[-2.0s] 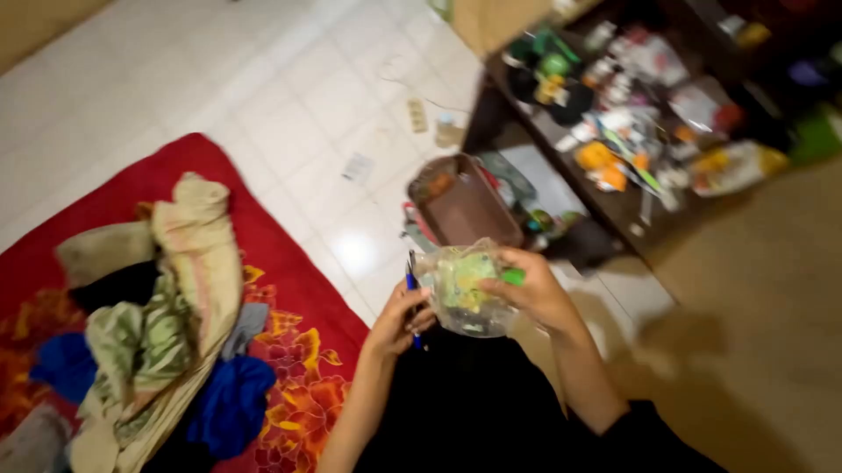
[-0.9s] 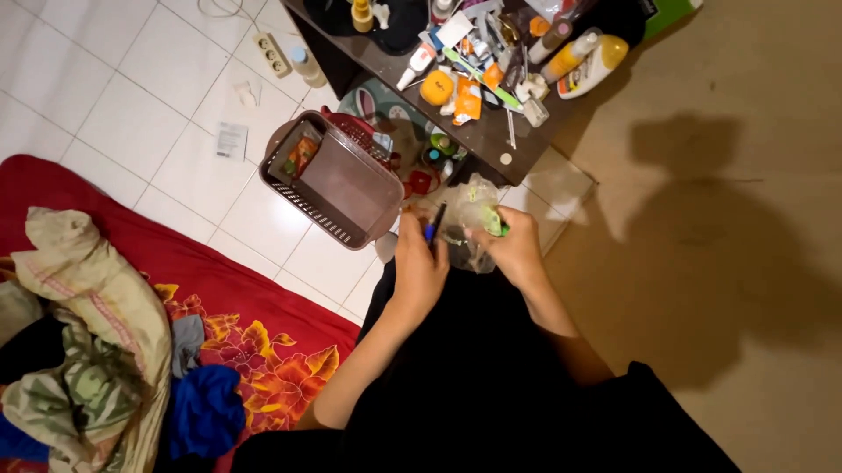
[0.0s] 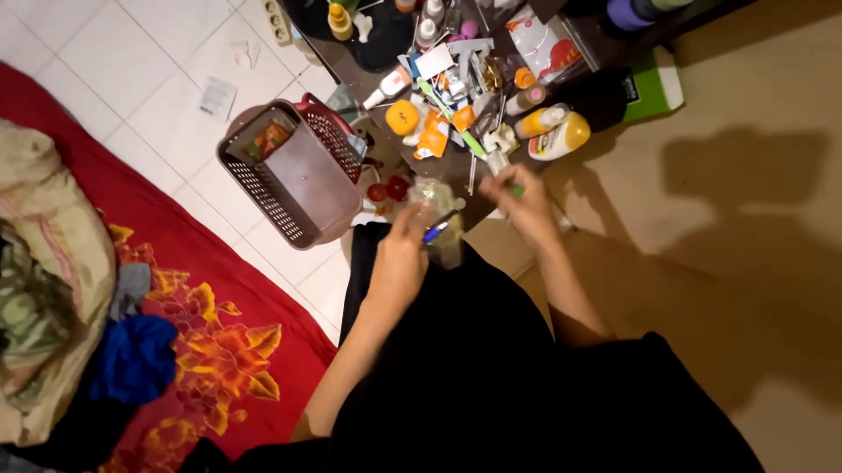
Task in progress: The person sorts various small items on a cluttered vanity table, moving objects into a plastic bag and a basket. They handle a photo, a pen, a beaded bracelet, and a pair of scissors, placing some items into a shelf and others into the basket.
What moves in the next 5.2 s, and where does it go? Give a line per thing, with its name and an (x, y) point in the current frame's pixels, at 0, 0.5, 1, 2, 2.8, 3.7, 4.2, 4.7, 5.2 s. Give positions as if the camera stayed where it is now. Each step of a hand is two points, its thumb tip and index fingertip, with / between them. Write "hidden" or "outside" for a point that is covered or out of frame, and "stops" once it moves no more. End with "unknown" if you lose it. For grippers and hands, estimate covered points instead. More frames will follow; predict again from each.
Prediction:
clear plastic bag with green label: (437, 217) (443, 228) (464, 184) (432, 210) (433, 186) (429, 203) (430, 202) (435, 204) (444, 204)
blue pen and dark pencil: (438, 229) (431, 219) (477, 206) (409, 224) (414, 198) (403, 216) (403, 215) (405, 215) (409, 212)
small green plastic piece: (514, 189) (513, 162) (481, 182) (418, 221) (422, 200) (411, 214) (411, 213) (414, 213) (421, 211)
small white scrap: hidden hidden hidden (460, 88) (438, 185) (423, 214) (423, 213) (428, 215) (436, 214)
silver pill strip: hidden hidden hidden hidden hidden (474, 65) (468, 67) (484, 31) (499, 48)
left hand: (419, 242)/(434, 217) (422, 233)/(426, 203) (469, 225)/(471, 180) (409, 243)/(398, 195) (416, 216)/(402, 166) (406, 234)/(392, 185) (405, 233)/(394, 184) (410, 233)/(397, 185) (418, 223)/(406, 183)
right hand: (477, 193)/(493, 188) (503, 149)/(494, 140) (475, 215)/(476, 204) (462, 94)/(452, 76) (446, 181)/(450, 165) (485, 77)/(477, 58) (489, 58)/(481, 57) (508, 35)/(513, 28) (512, 50)/(519, 40)

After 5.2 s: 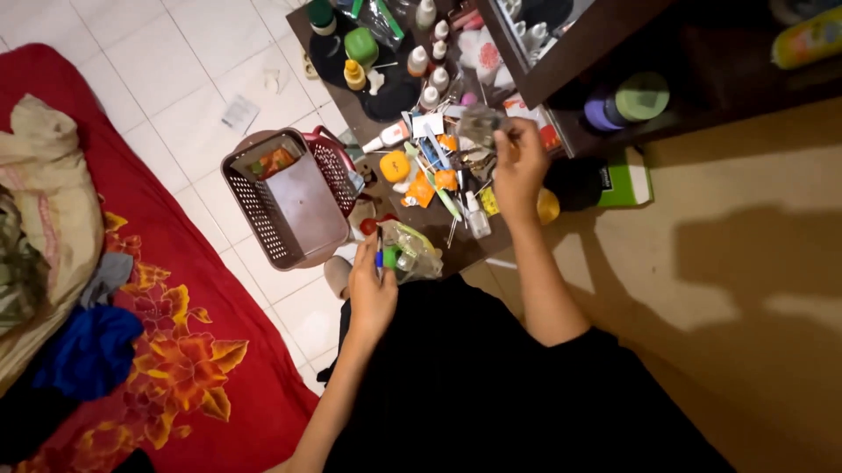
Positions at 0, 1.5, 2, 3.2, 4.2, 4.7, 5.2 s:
clear plastic bag with green label: (413, 254) (463, 312) (451, 321) (380, 330) (273, 344) (256, 293) (311, 259)
blue pen and dark pencil: (379, 255) (413, 244) (400, 256) (322, 306) (252, 339) (216, 298) (275, 250)
silver pill strip: (482, 126) (625, 184) (674, 175) (436, 231) (309, 240) (316, 239) (316, 239)
left hand: (386, 267)/(381, 228) (449, 253)/(438, 230) (431, 261)/(418, 237) (363, 306)/(349, 302) (269, 344)/(263, 346) (244, 294)/(239, 300) (306, 253)/(298, 251)
right hand: (493, 129)/(499, 122) (643, 225)/(652, 211) (716, 220)/(729, 201) (452, 237)/(455, 223) (315, 224)/(308, 224) (274, 238)/(278, 225) (315, 246)/(313, 235)

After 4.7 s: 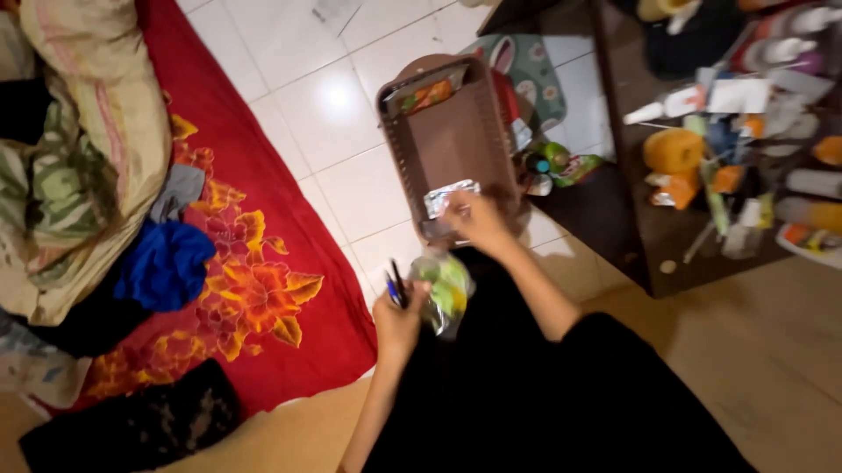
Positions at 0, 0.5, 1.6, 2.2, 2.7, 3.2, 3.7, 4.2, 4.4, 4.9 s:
clear plastic bag with green label: (443, 289) (545, 271) (711, 282) (650, 291) (608, 294) (478, 318) (493, 302) (579, 298) (596, 299) (609, 300)
blue pen and dark pencil: (395, 288) (493, 249) (681, 214) (627, 228) (578, 243) (433, 295) (449, 272) (539, 257) (556, 257) (570, 259)
large orange sachet: (678, 189) (678, 189) (701, 231) (651, 237) (609, 236) (449, 200) stops
small orange sachet: (728, 180) (728, 180) (728, 180) (744, 204) (632, 246) hidden hidden hidden hidden hidden
left hand: (431, 289)/(421, 293) (535, 260)/(519, 253) (743, 209)/(713, 235) (657, 239)/(646, 258) (610, 251)/(597, 270) (463, 290)/(456, 286) (477, 270)/(470, 265) (572, 260)/(562, 256) (587, 261)/(577, 258) (600, 261)/(590, 258)
right hand: (448, 212)/(451, 195) (557, 256)/(557, 242) (754, 236)/(761, 224) (748, 202)/(760, 196) (642, 247)/(649, 235) (459, 193)/(454, 187) (527, 181)/(529, 165) (754, 136)/(759, 138) (804, 131)/(834, 110) (740, 136)/(768, 130)

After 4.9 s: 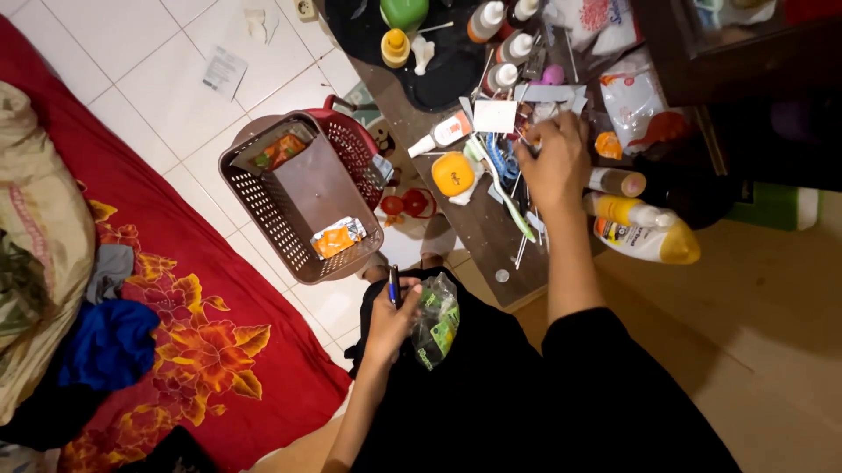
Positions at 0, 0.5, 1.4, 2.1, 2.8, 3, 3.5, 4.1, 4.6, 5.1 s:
clear plastic bag with green label: (435, 321) (442, 318) (464, 290) (482, 258) (490, 250) (493, 237) (481, 233) (462, 275) stops
blue pen and dark pencil: (393, 288) (399, 286) (399, 284) (426, 269) (437, 245) (441, 239) (438, 239) (416, 280) stops
white paper strip: (550, 93) (537, 97) (572, 176) (556, 189) (541, 202) (511, 211) (500, 204) (488, 196) stops
crumpled white tissue wad: (547, 124) (547, 124) (547, 124) (545, 138) (566, 204) (555, 227) (525, 213) hidden hidden hidden
left hand: (418, 285)/(418, 282) (425, 284)/(423, 282) (449, 298)/(426, 260) (460, 271)/(447, 250) (462, 240)/(462, 236) (464, 240)/(476, 233) (485, 237)/(424, 228) (445, 286)/(428, 259) (445, 278)/(430, 254) (443, 278)/(428, 256)
right hand: (516, 148)/(533, 140) (543, 127)/(552, 83) (567, 166)/(575, 155) (541, 151)/(539, 133) (573, 197)/(563, 176) (567, 202)/(543, 205) (502, 215)/(510, 204) (500, 215)/(508, 212) (487, 219)/(499, 212) (487, 218)/(496, 216)

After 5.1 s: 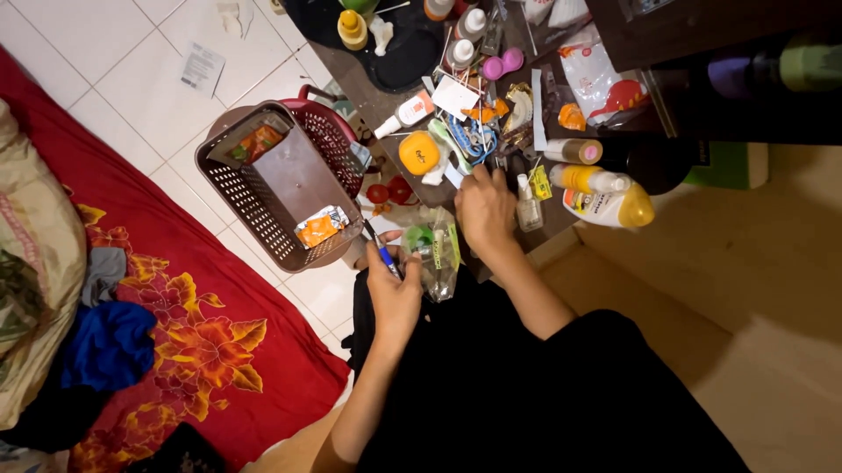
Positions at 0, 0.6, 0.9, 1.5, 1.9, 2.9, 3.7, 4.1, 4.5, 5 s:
clear plastic bag with green label: (432, 250) (424, 253) (432, 242) (427, 259) (429, 264) (481, 238) (476, 228) (452, 263) (441, 269) (454, 256)
blue pen and dark pencil: (385, 255) (377, 259) (388, 248) (384, 259) (397, 263) (453, 252) (457, 276) (419, 278) (408, 284) (420, 268)
white paper strip: (454, 175) (454, 175) (454, 175) (454, 175) (454, 175) (454, 175) (454, 175) (454, 175) (469, 183) (499, 200)
crumpled white tissue wad: hidden hidden hidden hidden hidden (499, 274) (465, 265) (446, 260) (435, 264) (447, 254)
left hand: (413, 255)/(397, 234) (405, 259)/(389, 239) (415, 248)/(395, 224) (397, 261)/(386, 250) (398, 271)/(404, 260) (462, 263)/(464, 241) (460, 280)/(464, 252) (429, 286)/(431, 254) (418, 291)/(419, 260) (428, 276)/(432, 247)
right hand: (459, 197)/(467, 194) (468, 194)/(471, 195) (472, 190)/(473, 192) (462, 203)/(468, 203) (462, 198)/(468, 196) (486, 261)/(487, 257) (472, 248)/(471, 238) (468, 204)/(463, 200) (470, 181)/(469, 183) (532, 189)/(532, 187)

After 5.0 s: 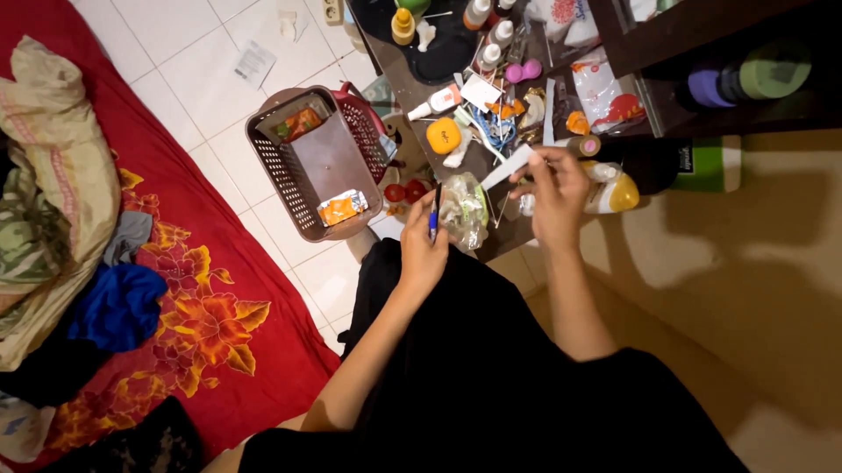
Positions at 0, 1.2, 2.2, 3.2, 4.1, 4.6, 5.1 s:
clear plastic bag with green label: (463, 212) (451, 217) (449, 220) (304, 273) (366, 238) (427, 221) (452, 198)
blue pen and dark pencil: (433, 219) (420, 227) (417, 229) (272, 288) (330, 245) (388, 228) (423, 227)
white paper strip: (507, 167) (457, 228) (455, 231) (313, 275) (375, 247) (434, 233) hidden
blue beaded bracelet: (495, 129) (493, 131) (581, 94) (319, 185) (300, 154) stops
white paper strip: (549, 112) (549, 112) (549, 112) (549, 112) (550, 96) (522, 134) (439, 220)
left hand: (438, 227)/(446, 202) (430, 235)/(439, 210) (428, 238)/(437, 212) (288, 297)/(278, 262) (343, 254)/(345, 224) (398, 238)/(402, 200) (429, 232)/(441, 207)
right hand: (535, 158)/(535, 156) (488, 130)/(487, 132) (579, 97)/(573, 107) (323, 191)/(329, 189) (549, 125)/(549, 121) (539, 125)/(537, 125) (452, 219)/(440, 214)

